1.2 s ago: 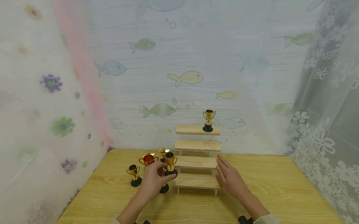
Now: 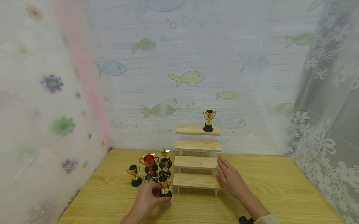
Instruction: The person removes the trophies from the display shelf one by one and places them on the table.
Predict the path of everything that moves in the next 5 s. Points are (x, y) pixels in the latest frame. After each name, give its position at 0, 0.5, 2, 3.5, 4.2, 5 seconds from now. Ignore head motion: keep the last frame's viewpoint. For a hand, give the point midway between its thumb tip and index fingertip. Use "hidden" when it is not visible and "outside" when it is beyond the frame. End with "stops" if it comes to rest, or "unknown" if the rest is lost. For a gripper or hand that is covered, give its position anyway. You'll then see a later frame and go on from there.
small gold trophy with black base: (164, 187) (164, 192) (166, 196) stops
left hand: (165, 196) (165, 199) (166, 202) (172, 169) (189, 146) (202, 130)

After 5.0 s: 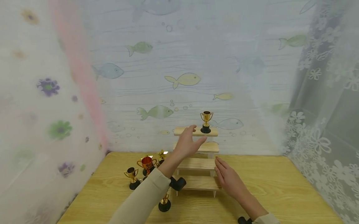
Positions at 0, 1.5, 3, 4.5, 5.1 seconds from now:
small gold trophy with black base: (206, 123) (206, 122) (204, 121) (200, 131) (196, 140)
left hand: (200, 131) (204, 127) (205, 127) (199, 137) (196, 146)

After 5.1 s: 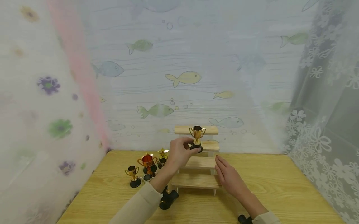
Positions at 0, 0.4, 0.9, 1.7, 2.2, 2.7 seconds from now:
small gold trophy with black base: (197, 139) (195, 148) (195, 164) (196, 187) (194, 195) (193, 199)
left hand: (197, 145) (195, 154) (196, 170) (196, 194) (193, 202) (193, 205)

